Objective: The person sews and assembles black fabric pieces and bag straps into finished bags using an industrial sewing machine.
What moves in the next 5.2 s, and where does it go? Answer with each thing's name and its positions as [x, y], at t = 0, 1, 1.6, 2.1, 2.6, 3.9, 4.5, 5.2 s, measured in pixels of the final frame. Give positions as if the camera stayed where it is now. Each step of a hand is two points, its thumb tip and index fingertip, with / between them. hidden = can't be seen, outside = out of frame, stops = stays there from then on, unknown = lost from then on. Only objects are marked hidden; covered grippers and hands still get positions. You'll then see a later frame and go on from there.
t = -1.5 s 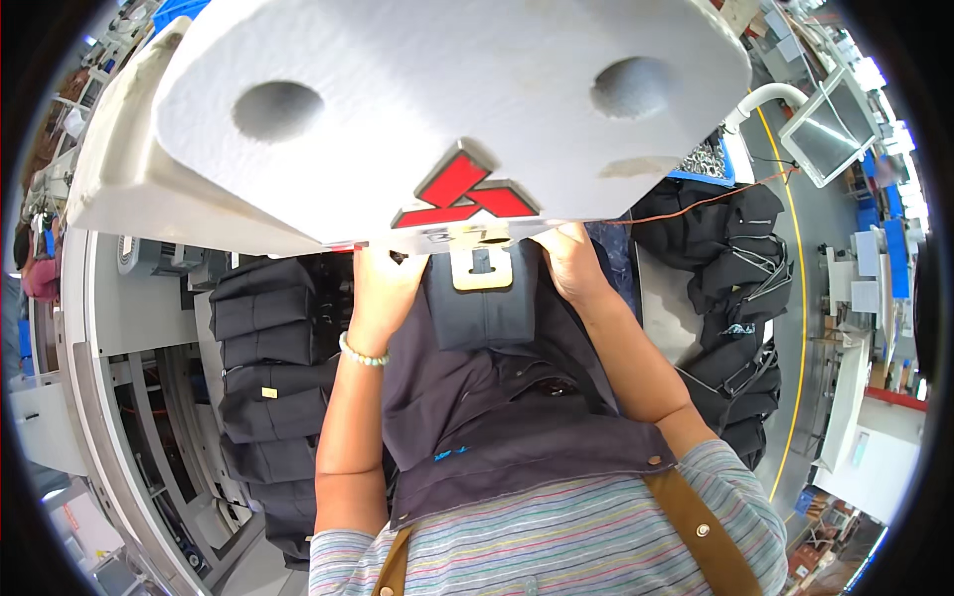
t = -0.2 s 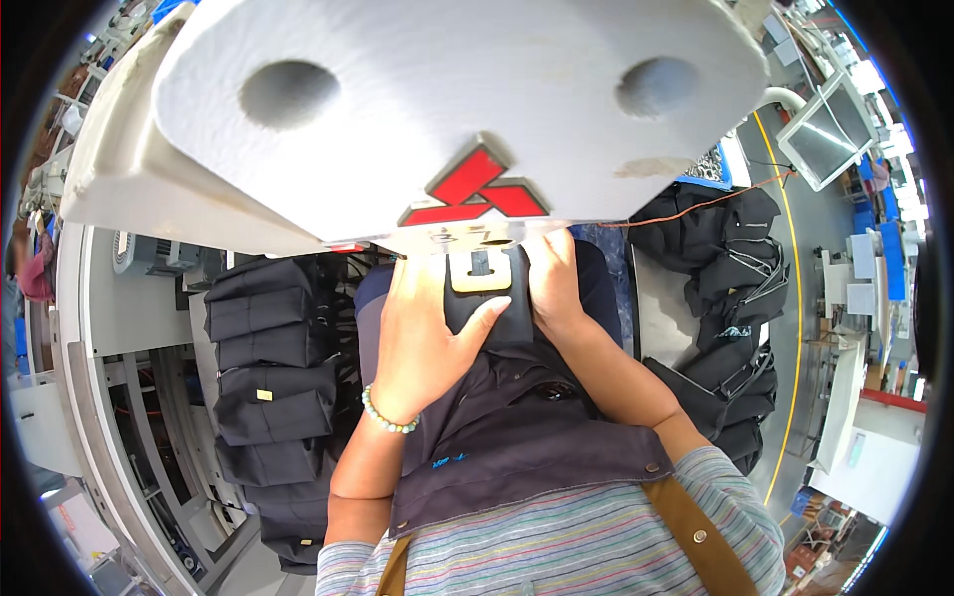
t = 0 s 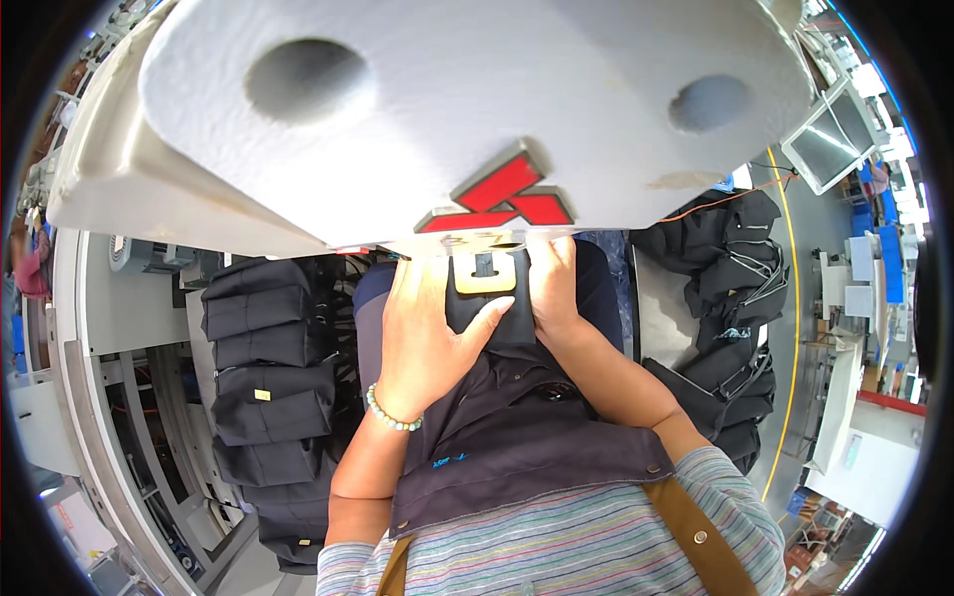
black fabric zipper pouch: [490, 310] [488, 304] [486, 297] [486, 294] [508, 284] [504, 322] [508, 313] [509, 315]
left hand: [502, 302]/[468, 259] [499, 314]/[455, 239] [484, 305]/[435, 230] [494, 310]/[446, 236] [509, 296]/[479, 249] [471, 311]/[478, 275] [488, 315]/[484, 281] [490, 307]/[494, 273]
right hand: [518, 223]/[515, 233] [520, 216]/[515, 230] [518, 211]/[510, 225] [536, 207]/[524, 206] [529, 222]/[522, 217] [518, 266]/[520, 263] [495, 219]/[496, 218] [502, 199]/[513, 211]

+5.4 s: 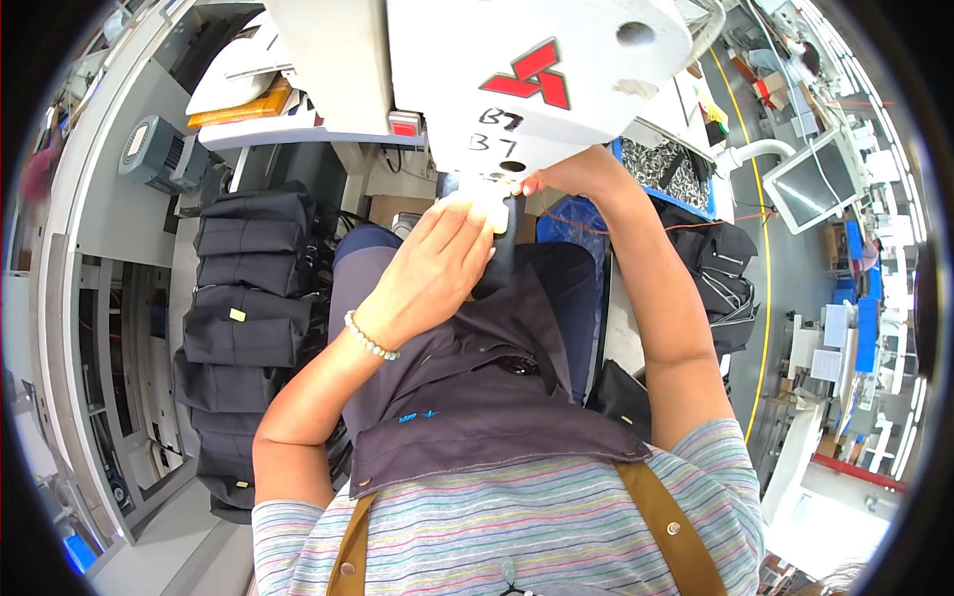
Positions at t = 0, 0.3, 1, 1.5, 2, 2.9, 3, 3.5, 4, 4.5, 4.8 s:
black fabric zipper pouch: [499, 253] [502, 249] [480, 249] [500, 251] [502, 252] [471, 221] [472, 223] [478, 255] [468, 235] [447, 239] [451, 233]
left hand: [478, 252]/[490, 220] [487, 259]/[496, 225] [435, 236]/[451, 202] [485, 246]/[494, 216] [483, 255]/[491, 222] [416, 196]/[429, 182] [414, 195]/[431, 178] [458, 221]/[482, 193] [510, 281]/[508, 212] [511, 303]/[517, 245] [523, 288]/[530, 242]
right hand: [511, 161]/[507, 165] [504, 169]/[499, 159] [510, 191]/[531, 192] [504, 190]/[519, 191] [505, 190]/[533, 201] [504, 155]/[499, 136] [504, 154]/[499, 138] [511, 181]/[498, 172] [510, 184]/[511, 184] [507, 184]/[517, 191] [514, 169]/[523, 176]

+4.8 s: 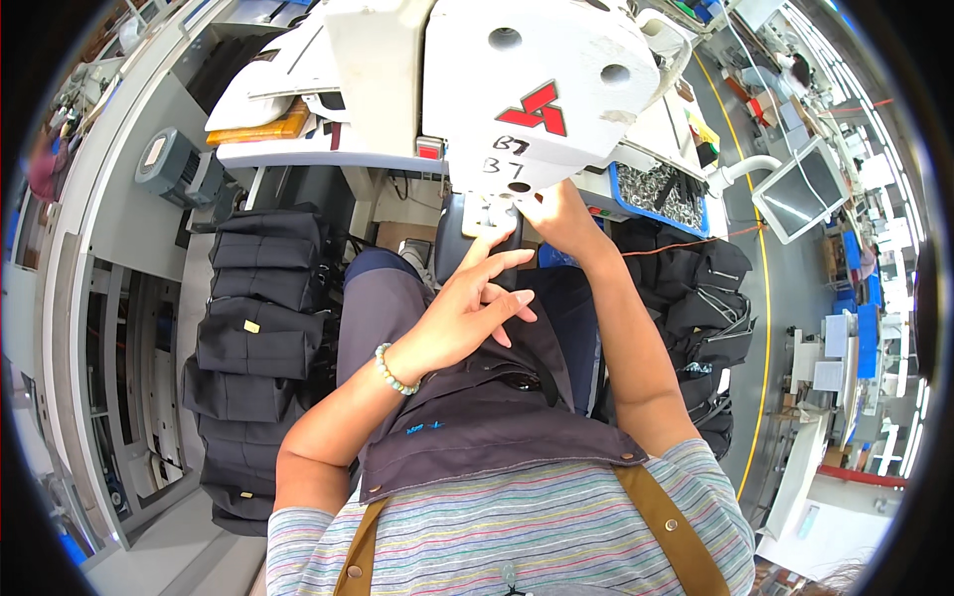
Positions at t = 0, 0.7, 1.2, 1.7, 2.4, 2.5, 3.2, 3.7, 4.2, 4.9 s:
black fabric zipper pouch: [462, 250] [490, 238] [481, 261] [483, 261] [452, 327] [444, 329] [421, 297] [417, 308] [423, 335] [429, 326]
short black strap with metal ring: [489, 213] [489, 213] [489, 213] [496, 221] [429, 295] [420, 299] [380, 277] [376, 286] [394, 319] [414, 374]
orange-handled thread snips: hidden hidden [561, 182] [561, 182] [526, 242] [520, 252] [475, 328] [465, 328] [503, 275] [547, 213]
left hand: [528, 298]/[533, 259] [425, 232]/[445, 235] [448, 195]/[449, 188] [446, 196]/[451, 192] [439, 313]/[433, 301] [438, 316]/[435, 303] [409, 282]/[404, 271] [400, 289]/[399, 285] [379, 285]/[397, 307] [403, 364]/[399, 354]
right hand: [518, 194]/[526, 200] [552, 186]/[541, 174] [517, 203]/[517, 212] [516, 205]/[524, 221] [533, 184]/[529, 157] [533, 184]/[527, 158] [455, 271]/[441, 257] [429, 269]/[415, 260] [539, 165]/[541, 163] [453, 367]/[452, 361]

